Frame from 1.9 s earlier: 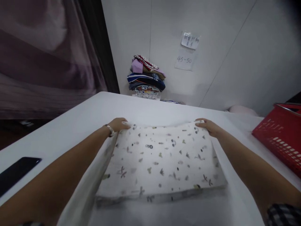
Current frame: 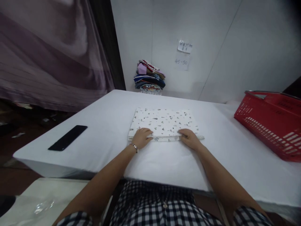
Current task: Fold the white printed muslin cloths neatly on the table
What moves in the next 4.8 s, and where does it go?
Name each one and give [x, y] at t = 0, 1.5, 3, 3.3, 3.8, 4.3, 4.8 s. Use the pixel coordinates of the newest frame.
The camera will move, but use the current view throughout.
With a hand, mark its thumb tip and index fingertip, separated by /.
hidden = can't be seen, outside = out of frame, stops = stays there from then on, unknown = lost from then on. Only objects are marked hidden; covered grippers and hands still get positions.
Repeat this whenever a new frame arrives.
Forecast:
left hand: [152, 137]/[153, 134] [154, 135]/[155, 135] [146, 134]/[150, 133] [145, 137]/[150, 136] [127, 137]/[132, 132] [131, 143]/[135, 136] [130, 134]/[135, 132]

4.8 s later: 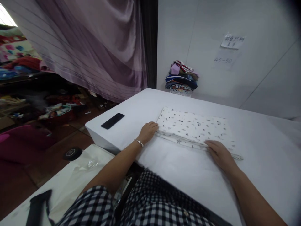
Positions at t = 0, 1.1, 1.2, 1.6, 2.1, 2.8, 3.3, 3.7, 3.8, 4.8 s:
white printed muslin cloth: [192, 127] [188, 126] [188, 126] [189, 126] [188, 125] [189, 127] [189, 127] [189, 126] [190, 126] [201, 118]
left hand: [155, 129]/[159, 128] [156, 132]/[158, 128] [156, 132]/[158, 128] [156, 132]/[158, 128] [156, 132]/[158, 128] [156, 132]/[159, 129] [151, 131]/[159, 128] [152, 129]/[158, 129] [152, 129]/[159, 129] [154, 108]/[159, 106]
right hand: [208, 148]/[204, 144] [242, 151]/[244, 158] [236, 149]/[241, 158] [231, 147]/[236, 153] [231, 144]/[236, 149] [229, 149]/[238, 153] [234, 145]/[238, 149] [240, 145]/[245, 140] [241, 144]/[245, 139] [277, 132]/[271, 131]

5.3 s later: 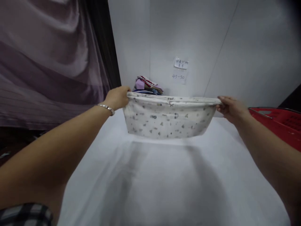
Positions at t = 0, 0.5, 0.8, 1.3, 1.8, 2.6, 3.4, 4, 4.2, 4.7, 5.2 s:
white printed muslin cloth: [169, 117] [173, 146] [176, 154] [175, 159] [171, 157] [169, 157] [168, 157] [171, 156] [171, 155] [170, 157] [171, 159]
left hand: [126, 98]/[130, 94] [136, 158]/[141, 160] [129, 167]/[138, 167] [124, 184]/[136, 177] [149, 166]/[146, 152] [154, 147]/[149, 140] [153, 137]/[148, 131] [154, 137]/[149, 131] [153, 136]/[148, 130] [149, 163]/[148, 152] [144, 185]/[148, 172]
right hand: [220, 99]/[220, 99] [219, 165]/[218, 163] [229, 177]/[226, 174] [226, 188]/[225, 186] [188, 172]/[188, 159] [192, 142]/[197, 137] [174, 142]/[176, 135] [187, 145]/[190, 138] [191, 149]/[192, 141] [204, 170]/[203, 160] [214, 191]/[209, 176]

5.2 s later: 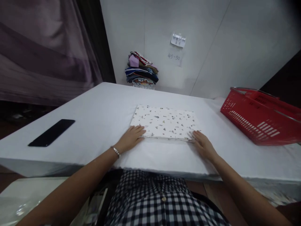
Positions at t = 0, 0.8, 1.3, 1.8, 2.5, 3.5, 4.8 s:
left hand: [143, 139]/[146, 132] [151, 133]/[150, 135] [151, 133]/[151, 134] [156, 137]/[157, 137] [155, 137]/[156, 137] [146, 135]/[148, 134] [137, 134]/[140, 132]
right hand: [194, 140]/[192, 133] [175, 136]/[172, 135] [170, 139]/[168, 135] [170, 135]/[167, 135] [168, 140]/[165, 136] [168, 136]/[164, 133] [154, 137]/[150, 135]

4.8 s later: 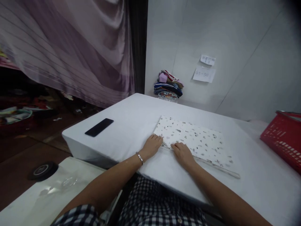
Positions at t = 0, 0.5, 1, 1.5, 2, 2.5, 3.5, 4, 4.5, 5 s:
left hand: [159, 142]/[162, 140] [159, 144]/[166, 138] [170, 148]/[169, 139] [171, 148]/[172, 142] [171, 148]/[172, 144] [170, 148]/[172, 143] [166, 146]/[169, 141] [155, 142]/[163, 137] [150, 147]/[161, 143] [166, 141]/[164, 133]
right hand: [174, 150]/[171, 146] [170, 149]/[167, 146] [195, 160]/[191, 151] [245, 171]/[240, 171] [228, 164]/[240, 173] [228, 162]/[235, 166] [225, 165]/[238, 173] [230, 163]/[235, 165] unknown

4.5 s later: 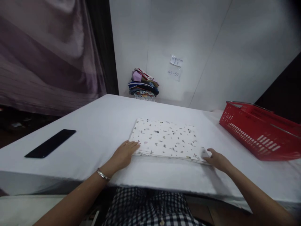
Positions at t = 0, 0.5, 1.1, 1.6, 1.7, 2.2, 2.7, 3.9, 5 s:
white printed muslin cloth: [166, 137] [165, 138] [163, 140] [163, 140] [162, 140] [162, 140] [164, 139] [166, 139] [169, 142]
left hand: [128, 153]/[140, 146] [145, 143]/[142, 135] [150, 126]/[146, 121] [150, 126]/[146, 121] [149, 126]/[146, 121] [149, 126]/[146, 120] [150, 126]/[147, 121] [137, 135]/[134, 130] [137, 143]/[133, 141]

